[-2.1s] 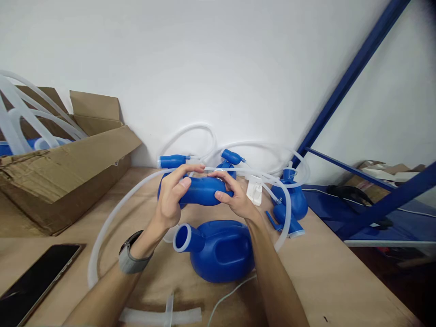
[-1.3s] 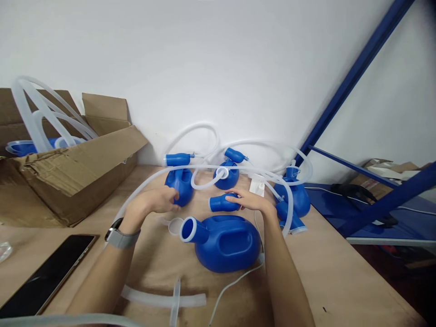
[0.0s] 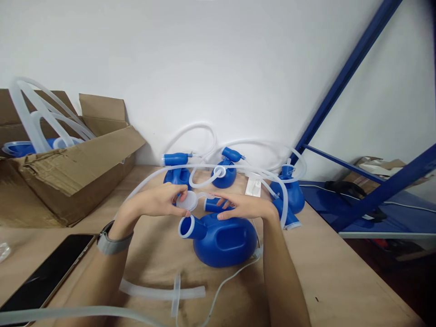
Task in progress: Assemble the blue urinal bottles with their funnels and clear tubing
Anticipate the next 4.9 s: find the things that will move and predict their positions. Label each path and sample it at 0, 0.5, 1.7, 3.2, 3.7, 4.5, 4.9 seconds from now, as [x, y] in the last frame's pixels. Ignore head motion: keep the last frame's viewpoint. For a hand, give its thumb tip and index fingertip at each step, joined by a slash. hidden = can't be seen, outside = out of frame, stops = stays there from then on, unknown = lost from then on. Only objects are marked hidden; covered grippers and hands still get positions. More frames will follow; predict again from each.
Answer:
blue funnel with handle: [218, 204] [222, 200] [215, 189] [214, 197] [211, 198] [206, 199] [215, 194]
translucent funnel cap: [187, 201] [188, 191] [190, 185] [194, 198] [188, 186] [188, 191] [188, 194]
left hand: [191, 212]/[182, 201] [193, 203]/[194, 186] [216, 198]/[202, 157] [213, 208]/[215, 175] [206, 191]/[211, 169] [202, 179]/[208, 179] [206, 184]/[214, 180]
right hand: [217, 217]/[208, 191] [223, 210]/[219, 192] [215, 204]/[216, 181] [227, 171]/[216, 177] [208, 185]/[217, 182] [214, 183]/[213, 184] [210, 189]/[214, 194]

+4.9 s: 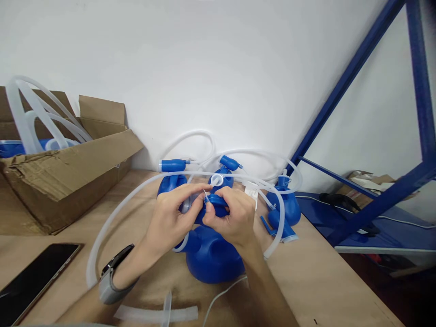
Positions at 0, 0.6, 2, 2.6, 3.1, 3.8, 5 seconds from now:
blue funnel with handle: [213, 205] [215, 213] [201, 180] [200, 185] [183, 186] [182, 177] [187, 177]
translucent funnel cap: [186, 206] [198, 218] [165, 177] [167, 181] [146, 179] [151, 172] [158, 171]
clear tubing with bottle cap: [153, 178] [153, 178] [153, 178] [153, 178] [241, 180] [233, 151] [237, 172]
left hand: [203, 195]/[213, 190] [216, 223]/[225, 190] [192, 186]/[175, 146] [196, 194]/[191, 161] [178, 188]/[168, 165] [175, 175]/[166, 161] [179, 171]/[172, 162]
right hand: [208, 200]/[211, 205] [219, 188]/[225, 203] [223, 194]/[219, 159] [218, 203]/[221, 166] [265, 264]/[261, 257] [238, 199]/[234, 194] [215, 200]/[216, 194]

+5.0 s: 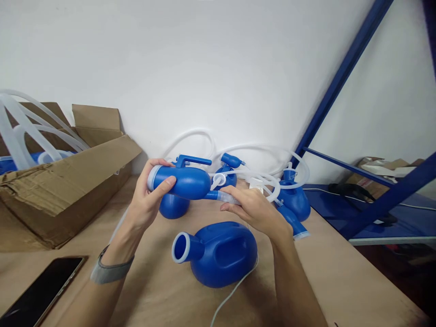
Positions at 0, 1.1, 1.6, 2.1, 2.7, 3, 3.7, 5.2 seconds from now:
blue funnel with handle: [185, 182] [187, 195] [181, 198] [193, 200] [176, 190] [180, 192] [186, 191] [198, 191]
translucent funnel cap: [153, 178] [151, 189] [142, 191] [150, 205] [137, 189] [138, 189] [149, 189] [167, 187]
clear tubing with bottle cap: [238, 171] [249, 147] [253, 138] [219, 154] [226, 147] [231, 145] [227, 147] [231, 156]
left hand: [175, 176]/[168, 167] [172, 187]/[170, 183] [167, 191]/[173, 187] [182, 211]/[184, 191] [168, 185]/[167, 181] [166, 187]/[167, 184] [179, 184]/[176, 183] [187, 182]/[180, 186]
right hand: [217, 203]/[218, 196] [222, 207]/[220, 212] [220, 204]/[212, 198] [223, 199]/[214, 194] [244, 187]/[233, 183] [231, 190]/[223, 184] [226, 183]/[224, 184] [220, 183]/[216, 183]

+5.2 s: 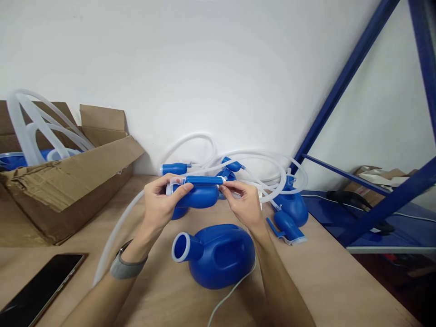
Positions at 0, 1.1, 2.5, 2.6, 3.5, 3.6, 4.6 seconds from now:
blue funnel with handle: [200, 193] [188, 184] [183, 183] [182, 183] [181, 183] [197, 192] [231, 203]
translucent funnel cap: [170, 187] [161, 177] [154, 175] [154, 175] [156, 170] [172, 179] [217, 203]
clear tubing with bottle cap: [232, 160] [231, 154] [230, 153] [230, 154] [230, 151] [225, 155] [204, 178]
left hand: [190, 183]/[182, 187] [176, 170]/[168, 183] [171, 167]/[164, 181] [170, 167]/[163, 181] [168, 164]/[167, 174] [187, 173]/[183, 184] [154, 285]/[172, 266]
right hand: [220, 186]/[216, 186] [230, 187]/[228, 195] [210, 188]/[209, 200] [209, 188]/[208, 200] [225, 205]/[220, 185] [213, 211]/[214, 174] [244, 213]/[233, 191]

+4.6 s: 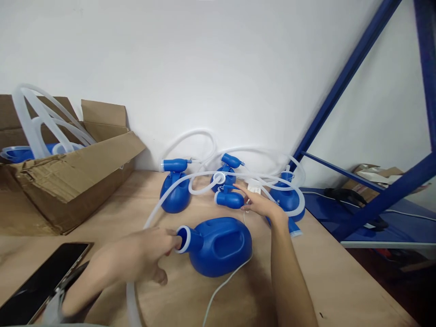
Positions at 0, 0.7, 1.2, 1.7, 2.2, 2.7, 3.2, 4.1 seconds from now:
blue funnel with handle: [230, 198] [216, 208] stops
translucent funnel cap: [217, 198] [204, 204] stops
blue urinal bottle: [219, 246] [214, 251] [230, 248] [231, 249] [232, 249] [235, 258] [230, 263] [230, 268]
clear tubing with bottle cap: [204, 174] [192, 173] [184, 172] [188, 171] stops
right hand: [243, 208]/[233, 186] [214, 248]/[206, 226] [227, 238]/[223, 221] [227, 239]/[222, 222] [227, 240]/[223, 225] [227, 241]/[225, 226] [222, 244]/[223, 228] [209, 236]/[218, 232]

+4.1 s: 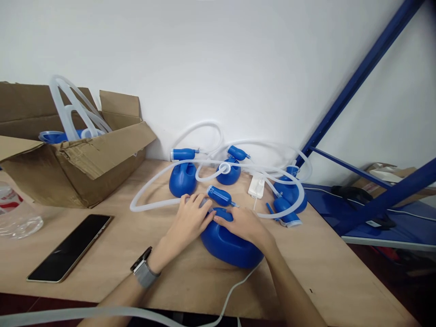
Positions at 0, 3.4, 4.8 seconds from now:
blue funnel with handle: [220, 196] [220, 196] [179, 197]
translucent funnel cap: [209, 192] [209, 192] [166, 206]
blue urinal bottle: [230, 241] [147, 163] [154, 173]
clear tubing with bottle cap: [196, 161] [200, 162] [208, 102]
left hand: [213, 210]/[210, 207] [133, 182]/[121, 184] [149, 177]/[142, 166]

